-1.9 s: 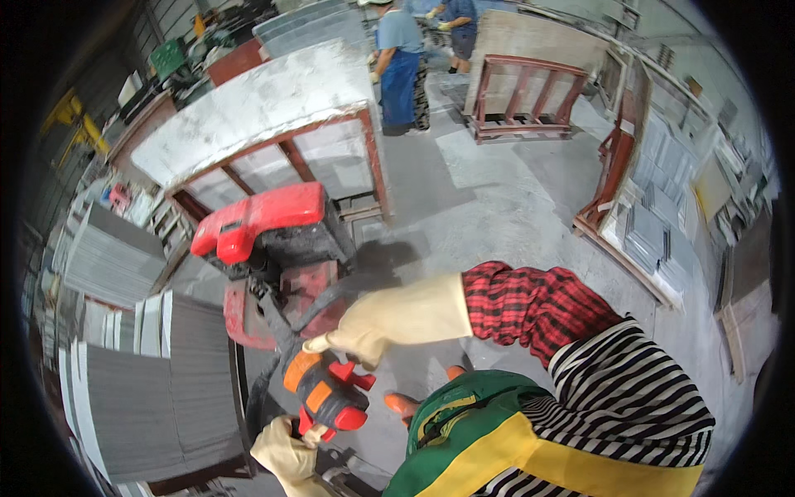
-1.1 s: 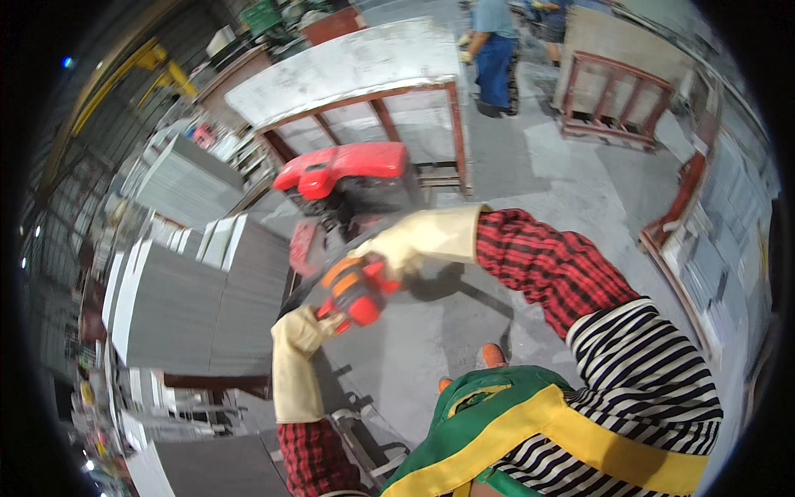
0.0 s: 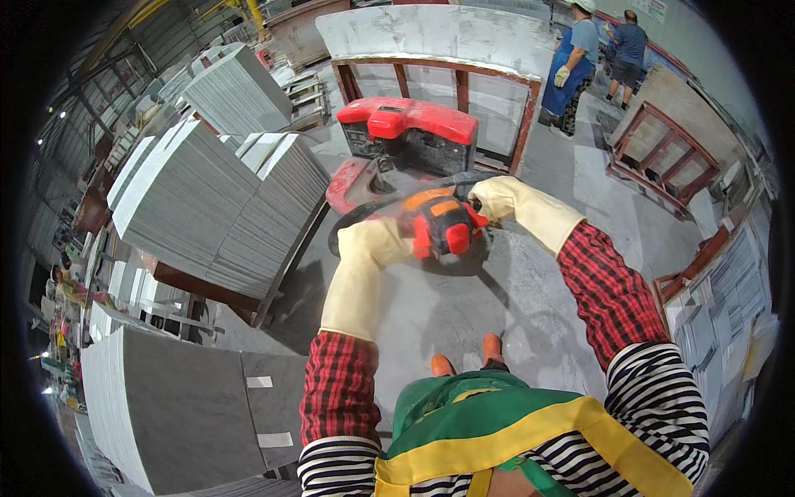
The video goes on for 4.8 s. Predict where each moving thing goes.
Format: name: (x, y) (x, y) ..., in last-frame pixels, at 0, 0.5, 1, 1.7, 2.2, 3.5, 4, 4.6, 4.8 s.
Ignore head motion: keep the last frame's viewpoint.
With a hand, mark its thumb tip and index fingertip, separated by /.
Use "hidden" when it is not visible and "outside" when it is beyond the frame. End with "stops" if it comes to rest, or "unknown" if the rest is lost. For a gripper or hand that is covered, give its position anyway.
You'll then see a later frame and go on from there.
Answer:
red electric pallet jack: (395, 152) (395, 155) (422, 163) (450, 211) (474, 315) outside outside hidden hidden
left hand: (421, 243)/(396, 238) (423, 258)/(399, 251) (418, 278)/(394, 272) (418, 345)/(400, 333) (431, 450)/(421, 444) outside unknown
right hand: (485, 220)/(477, 206) (487, 233)/(482, 221) (480, 257)/(480, 247) (492, 317)/(492, 303) (515, 422)/(514, 406) outside outside unknown

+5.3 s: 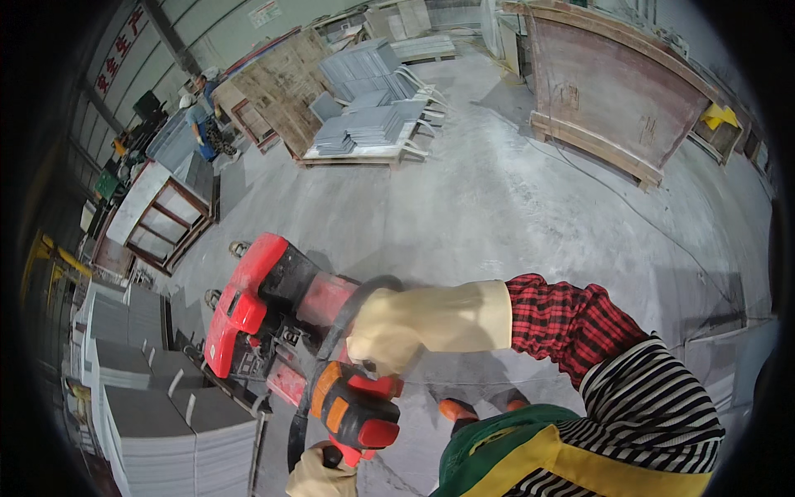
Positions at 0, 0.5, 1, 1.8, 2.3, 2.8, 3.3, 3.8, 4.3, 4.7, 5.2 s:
red electric pallet jack: (273, 326) (375, 398) outside hidden hidden outside hidden hidden hidden hidden hidden
left hand: (353, 452)/(326, 452) outside outside unknown
right hand: (396, 362)/(384, 351) (528, 456)/(499, 443) outside/(577, 493) unknown

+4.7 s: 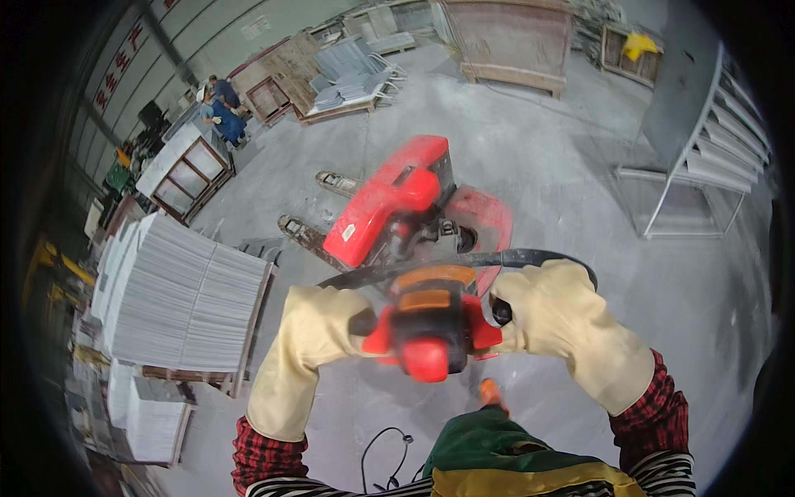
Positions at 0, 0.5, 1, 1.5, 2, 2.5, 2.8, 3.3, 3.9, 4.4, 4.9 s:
red electric pallet jack: (416, 217) (349, 344) (240, 480) outside outside outside outside outside outside hidden hidden
left hand: (385, 338)/(364, 316) (293, 417)/(268, 390) (197, 452)/(217, 432) (194, 477)/(212, 469) outside outside outside outside outside unknown
right hand: (486, 352)/(514, 305) (365, 480)/(399, 421) outside outside outside outside outside outside outside unknown

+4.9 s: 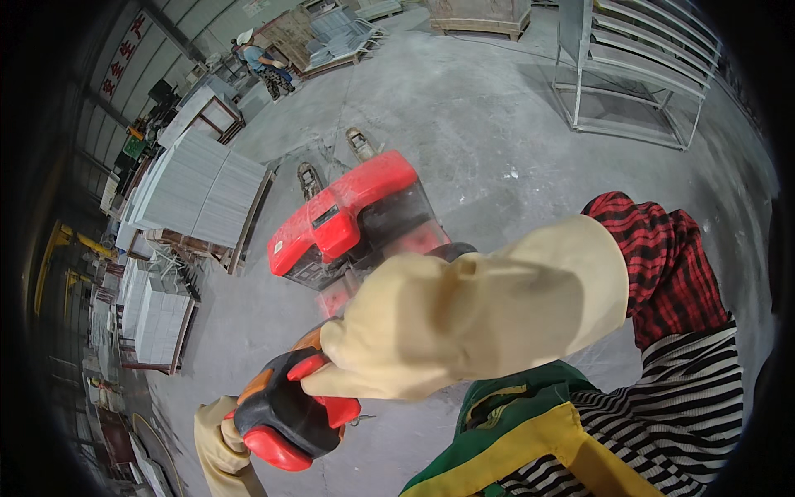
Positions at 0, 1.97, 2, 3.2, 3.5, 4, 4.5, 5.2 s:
red electric pallet jack: (354, 242) (422, 277) (414, 285) (335, 298) (319, 293) (322, 264) (319, 243) (310, 223)
left hand: (241, 409)/(241, 418) (403, 422)/(411, 441) (397, 421)/(403, 440) (307, 353)/(301, 354) (302, 337)/(299, 338) (313, 304)/(308, 308) (288, 287)/(292, 288) (320, 247)/(318, 249)
right hand: (385, 367)/(369, 338) (502, 330)/(480, 328) (494, 334)/(471, 333) (355, 352)/(353, 346) (340, 335)/(347, 325) (343, 294)/(347, 288) (320, 281)/(318, 277) (345, 236)/(348, 233)

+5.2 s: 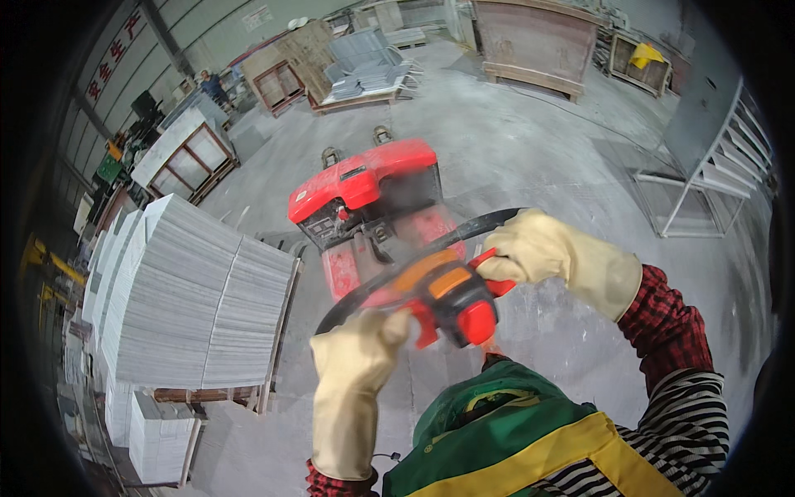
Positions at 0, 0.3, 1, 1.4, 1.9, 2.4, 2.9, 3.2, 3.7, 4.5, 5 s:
red electric pallet jack: (370, 209) (362, 210) (340, 189) (334, 180) (300, 160) (288, 145) (279, 137) (272, 135) (287, 129) (290, 100) (280, 104)
left hand: (394, 311)/(382, 324) (408, 305)/(395, 320) (378, 286)/(378, 291) (329, 273)/(326, 300) (285, 233)/(283, 257) (262, 205)/(257, 228) (221, 193)/(221, 205) (217, 177)/(217, 189) (222, 161)/(223, 169) (249, 109)/(251, 116) (265, 121)/(262, 128)
right hand: (492, 270)/(496, 265) (479, 244)/(483, 245) (444, 227)/(452, 224) (391, 243)/(406, 239) (341, 215)/(359, 205) (313, 186)/(314, 193) (260, 169)/(281, 173) (257, 163)/(260, 161) (252, 152)/(249, 148) (274, 104)/(279, 106) (283, 118)/(296, 113)

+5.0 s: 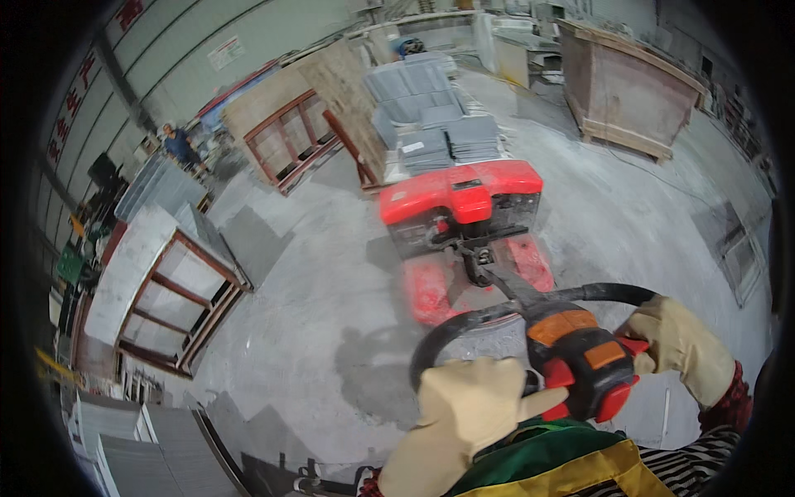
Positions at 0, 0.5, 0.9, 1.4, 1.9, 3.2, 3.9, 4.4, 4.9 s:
red electric pallet jack: (470, 230) (408, 248) (400, 253) (475, 252) (595, 236) (643, 185) hidden hidden hidden
left hand: (555, 389)/(500, 383) (577, 349)/(553, 339) (575, 358)/(538, 347) (530, 368)/(495, 335) (516, 420)/(489, 415) (675, 336)/(651, 349) unknown
right hand: (617, 373)/(627, 337) (635, 334)/(644, 310) (642, 335)/(649, 306) (617, 351)/(617, 307) (612, 392)/(605, 362) (715, 335)/(708, 317) unknown

